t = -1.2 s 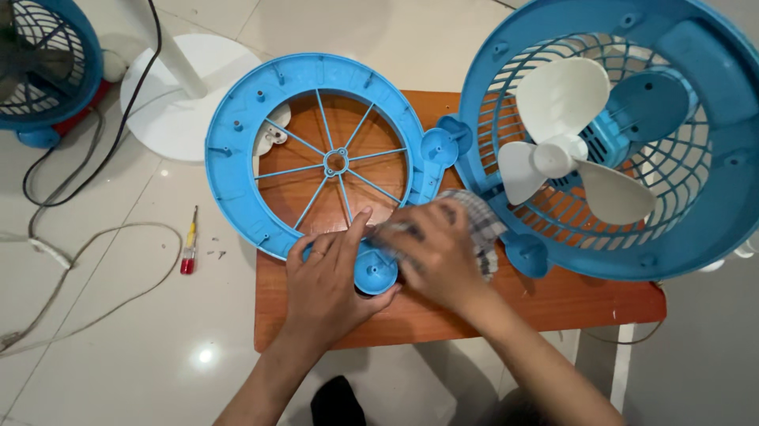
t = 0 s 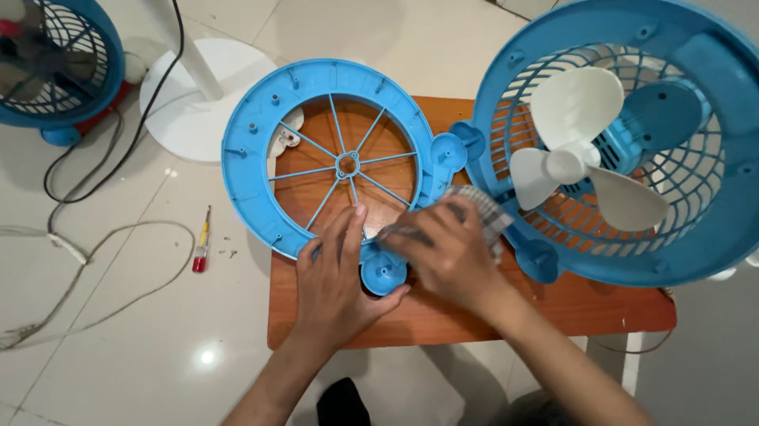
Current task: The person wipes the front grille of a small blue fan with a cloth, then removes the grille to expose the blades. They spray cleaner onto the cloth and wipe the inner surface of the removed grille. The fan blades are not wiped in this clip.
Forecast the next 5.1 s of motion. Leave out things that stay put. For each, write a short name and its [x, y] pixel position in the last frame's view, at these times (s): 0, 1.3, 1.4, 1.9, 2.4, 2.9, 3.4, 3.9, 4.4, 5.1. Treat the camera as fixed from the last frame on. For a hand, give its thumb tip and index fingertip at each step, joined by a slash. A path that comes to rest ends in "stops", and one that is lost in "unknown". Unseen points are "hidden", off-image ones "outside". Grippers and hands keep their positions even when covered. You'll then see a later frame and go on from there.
checkered cloth: [470, 221] [472, 222] [473, 224] [474, 224] [479, 224] [478, 224] [485, 222] [486, 223] [486, 224] [487, 215]
left hand: [404, 291]/[361, 209] [401, 292]/[371, 211] [400, 292]/[374, 212] [409, 289]/[394, 225] [410, 273]/[392, 216] [408, 270]/[392, 218] [406, 270]/[390, 219] [406, 271]/[393, 223] [406, 271]/[391, 210] [406, 276]/[388, 206]
right hand: [409, 245]/[389, 237] [409, 241]/[387, 232] [413, 237]/[391, 229] [445, 222]/[425, 204] [420, 226]/[412, 220] [414, 229]/[410, 224] [420, 213]/[421, 206] [427, 202]/[423, 192] [427, 209]/[418, 193] [433, 233]/[410, 229]

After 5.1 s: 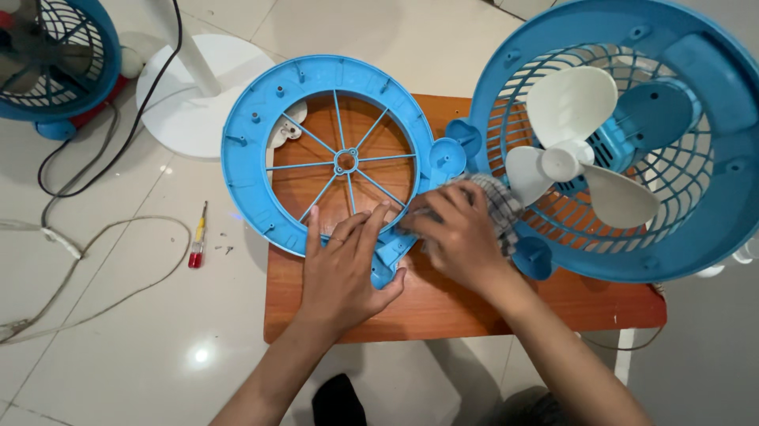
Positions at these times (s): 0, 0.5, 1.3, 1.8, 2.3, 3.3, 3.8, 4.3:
blue round spoked fan grille: [336, 160] [335, 161] [333, 163] [346, 164] stops
checkered cloth: [482, 212] [467, 223] [475, 220] [481, 233] [484, 236] [481, 244] [484, 249] [490, 242]
left hand: [402, 272]/[383, 203] [402, 272]/[383, 202] [401, 272]/[381, 204] [396, 273]/[386, 215] [397, 272]/[382, 218] [394, 274]/[387, 225] [394, 275]/[386, 231] [394, 273]/[388, 231]
right hand: [429, 230]/[405, 226] [419, 238]/[396, 226] [424, 243]/[408, 240] [422, 260]/[409, 250] [419, 260]/[407, 251] [427, 266]/[404, 258] [420, 267]/[400, 257] [438, 245]/[426, 217]

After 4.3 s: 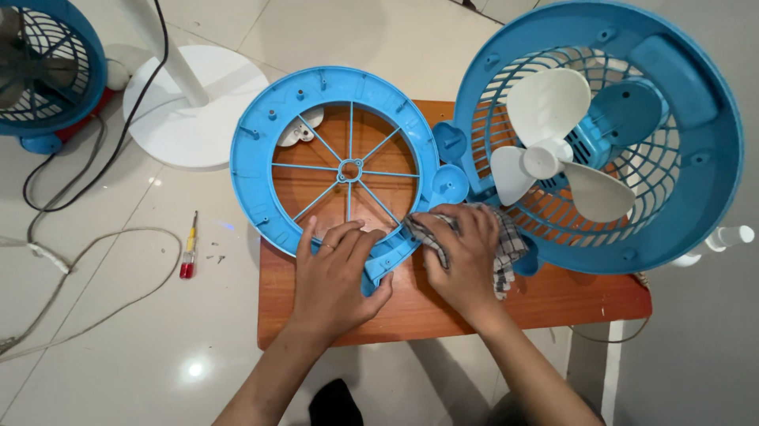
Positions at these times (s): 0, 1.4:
right hand: [429, 245]/[417, 218] [402, 268]/[387, 257]

